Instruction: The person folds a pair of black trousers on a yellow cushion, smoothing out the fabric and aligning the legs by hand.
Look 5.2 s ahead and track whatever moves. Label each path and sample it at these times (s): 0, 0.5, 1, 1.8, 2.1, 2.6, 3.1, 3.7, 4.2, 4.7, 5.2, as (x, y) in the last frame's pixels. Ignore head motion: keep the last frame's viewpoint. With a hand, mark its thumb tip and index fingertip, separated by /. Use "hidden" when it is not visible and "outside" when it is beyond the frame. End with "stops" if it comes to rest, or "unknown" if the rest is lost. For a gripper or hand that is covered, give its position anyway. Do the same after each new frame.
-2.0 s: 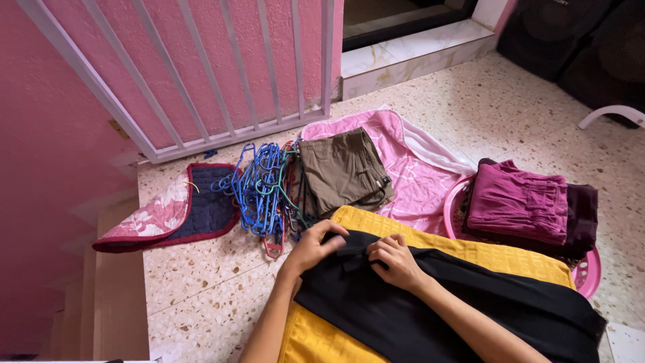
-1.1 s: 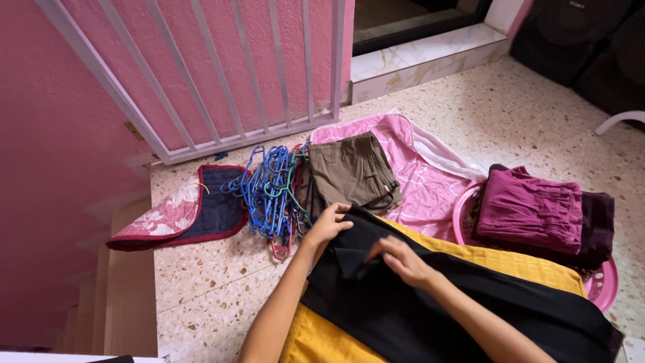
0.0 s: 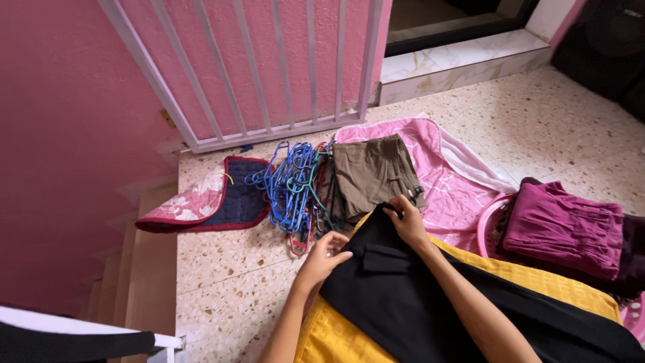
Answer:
black trousers: (464, 311) (463, 314) (478, 314) (471, 313) (468, 311) (468, 310) (467, 308) (468, 308) (472, 310) (460, 303) (457, 304)
left hand: (349, 253)/(347, 241) (341, 281)/(327, 263) (351, 269)/(360, 261) (314, 277)/(317, 282) (333, 287)/(329, 281) (335, 294)/(328, 285) (333, 297)/(325, 287) (331, 293)/(327, 290) (344, 284)/(338, 282) (331, 274)/(326, 274) (331, 287)/(327, 277)
right hand: (386, 211)/(390, 208) (381, 263)/(384, 245) (444, 252)/(438, 255) (365, 344)/(364, 334) (381, 260)/(379, 259) (355, 271)/(342, 261) (345, 275)/(339, 262) (349, 276)/(338, 266) (382, 250)/(366, 238) (390, 202)/(389, 200) (382, 205)/(385, 205)

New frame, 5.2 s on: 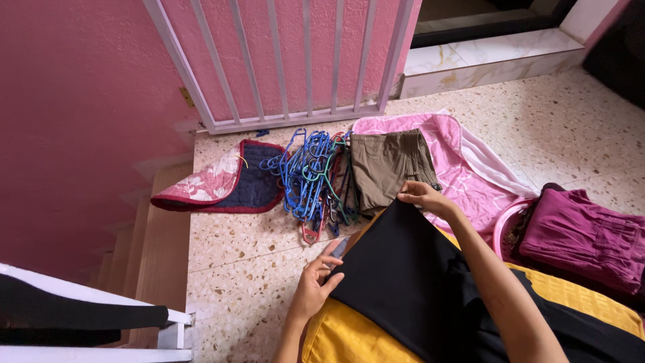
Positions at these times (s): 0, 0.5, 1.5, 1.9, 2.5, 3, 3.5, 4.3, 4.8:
black trousers: (472, 305) (470, 304) (473, 306) (467, 308) (482, 325) (490, 337) (481, 332) (493, 328) (496, 343)
left hand: (343, 276)/(340, 265) (348, 276)/(332, 275) (343, 272)/(337, 270) (326, 272)/(323, 276) (407, 310)/(402, 298) (485, 326)/(482, 315) (459, 226)/(470, 228) (361, 261)/(370, 260) (348, 282)/(348, 254)
right hand: (399, 198)/(403, 199) (405, 197)/(404, 209) (409, 204)/(413, 203) (399, 200)/(404, 196) (450, 235)/(452, 226) (504, 261)/(507, 262) (525, 249)/(516, 233) (427, 352)/(406, 315) outside/(391, 349)

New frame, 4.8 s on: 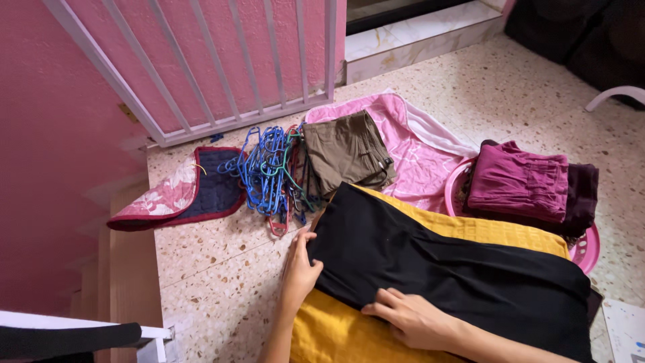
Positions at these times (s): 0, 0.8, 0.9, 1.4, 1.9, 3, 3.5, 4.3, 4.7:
black trousers: (448, 279) (444, 282) (447, 282) (444, 281) (441, 282) (440, 279) (434, 273) (434, 262) (439, 263)
left hand: (317, 260)/(311, 233) (329, 242)/(313, 236) (333, 246)/(318, 238) (360, 208)/(359, 198) (354, 196)/(349, 190) (345, 185)/(340, 183) (341, 202)/(337, 191) (309, 260)/(298, 263) (316, 244)/(305, 241)
right hand: (393, 329)/(363, 308) (391, 226)/(393, 219) (390, 224)/(394, 224) (405, 229)/(410, 226) (407, 217)/(411, 211) (399, 209)/(396, 206) (353, 193)/(352, 187) (350, 182)/(353, 178) (346, 186)/(352, 179)

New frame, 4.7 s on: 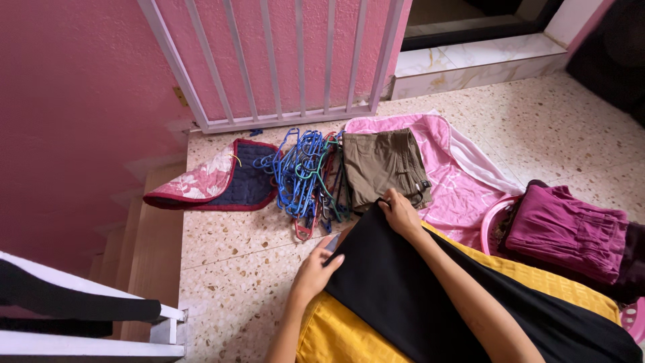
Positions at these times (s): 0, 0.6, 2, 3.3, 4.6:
black trousers: (469, 305) (450, 298) (463, 314) (471, 317) (462, 328)
left hand: (340, 257)/(329, 252) (325, 237)/(319, 231) (393, 339)/(403, 337) (374, 305)/(380, 302) (396, 278)/(399, 276)
right hand: (379, 203)/(387, 197) (365, 194)/(375, 188) (421, 230)/(425, 235) (422, 333)/(427, 336) (440, 288)/(434, 286)

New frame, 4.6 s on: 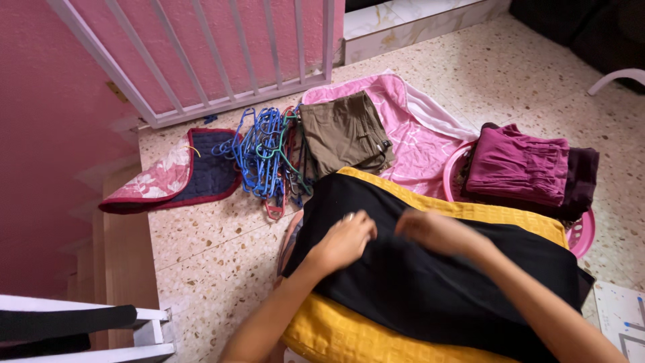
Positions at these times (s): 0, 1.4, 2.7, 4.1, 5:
black trousers: (433, 267) (442, 257) (425, 260) (436, 261) (430, 253)
left hand: (367, 234)/(370, 232) (382, 182)/(376, 172) (305, 170)/(291, 173) (399, 284)/(399, 261) (316, 211)/(322, 208)
right hand: (409, 235)/(404, 235) (368, 305)/(349, 275) (391, 206)/(400, 195) (416, 200)/(425, 193) (351, 184)/(349, 173)

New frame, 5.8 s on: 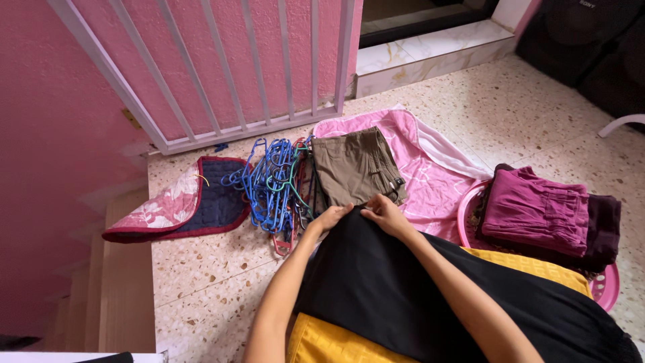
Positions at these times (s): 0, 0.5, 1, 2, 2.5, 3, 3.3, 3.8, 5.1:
black trousers: (438, 300) (433, 295) (411, 285) (399, 276) (380, 263) (379, 264) (386, 265) stops
left hand: (353, 205)/(357, 217) (325, 229)/(318, 225) (276, 208)/(273, 196) (273, 238)/(274, 220) (229, 217)/(223, 217) (225, 224)/(220, 221) (247, 243)/(239, 243) (257, 260)/(249, 262) (258, 271)/(252, 269)
right hand: (364, 213)/(371, 207) (375, 244)/(373, 233) (335, 248)/(329, 234) (291, 192)/(290, 183) (294, 165)/(301, 151) (292, 167)/(295, 159) (302, 176)/(304, 165) (325, 184)/(325, 174) (311, 191)/(298, 186)

